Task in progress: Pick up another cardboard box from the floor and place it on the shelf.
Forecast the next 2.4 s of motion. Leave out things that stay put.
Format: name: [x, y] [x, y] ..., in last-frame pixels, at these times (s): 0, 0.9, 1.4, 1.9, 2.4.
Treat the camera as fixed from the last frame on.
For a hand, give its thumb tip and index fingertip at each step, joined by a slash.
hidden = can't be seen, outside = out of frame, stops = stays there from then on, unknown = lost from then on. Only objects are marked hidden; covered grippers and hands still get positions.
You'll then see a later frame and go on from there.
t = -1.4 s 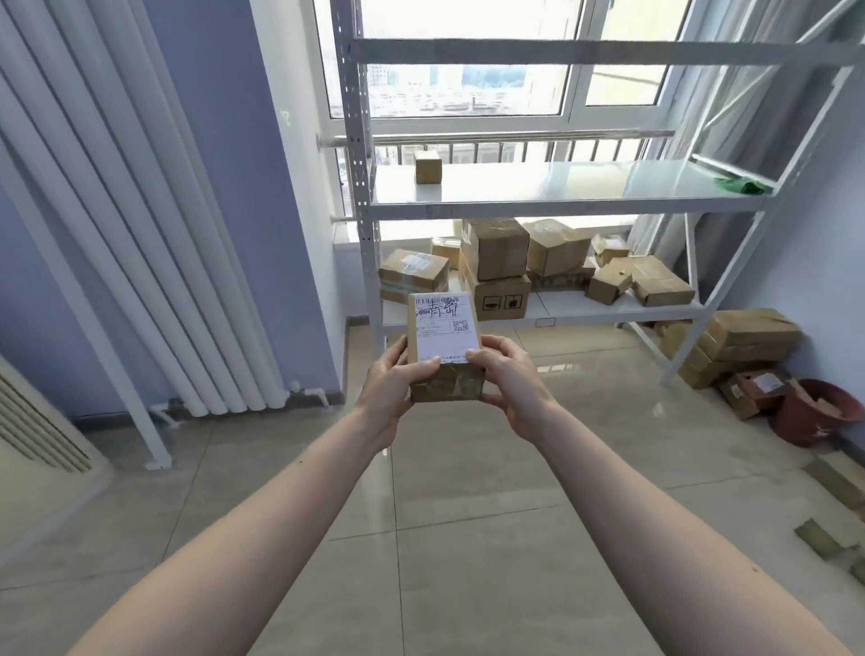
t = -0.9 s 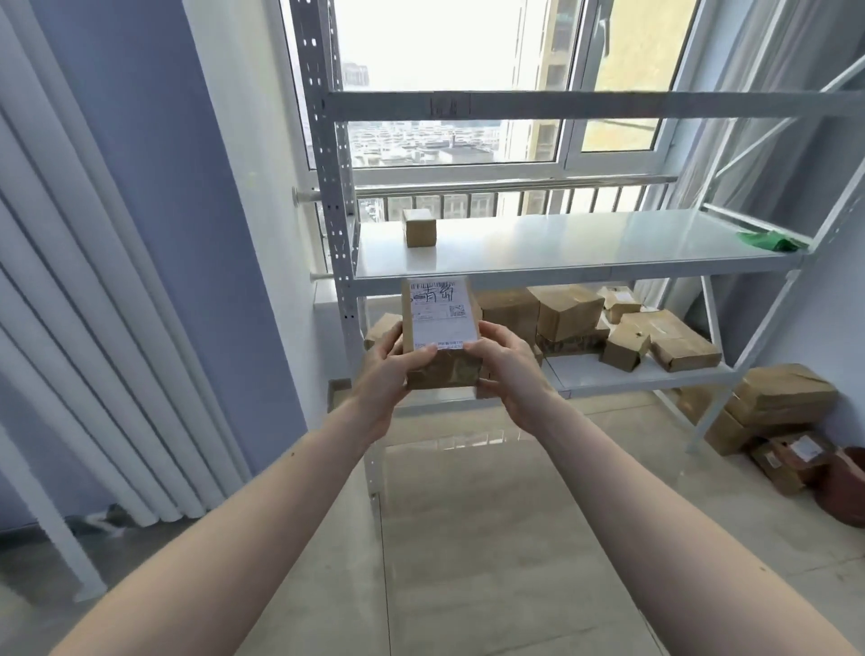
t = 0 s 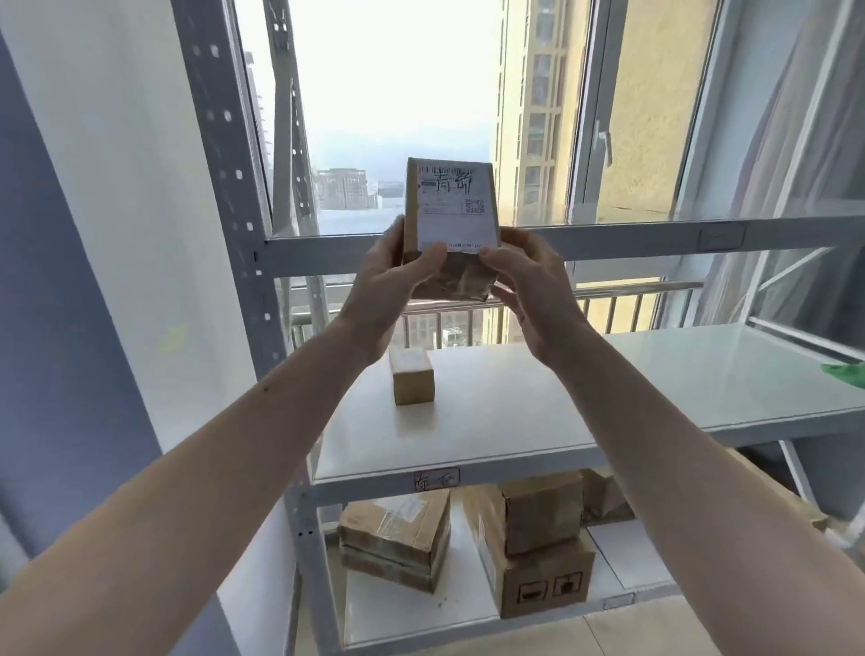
small cardboard box with white shipping label: [451, 227] [443, 196] [442, 198] [435, 196] [424, 195]
left hand: [447, 251]/[442, 223] [437, 184]/[429, 180] [446, 210]/[413, 188] [431, 212]/[414, 199] [419, 208]/[407, 194]
right hand: [477, 256]/[483, 236] [461, 160]/[452, 191] [447, 198]/[463, 169] [442, 204]/[455, 176] [436, 206]/[448, 175]

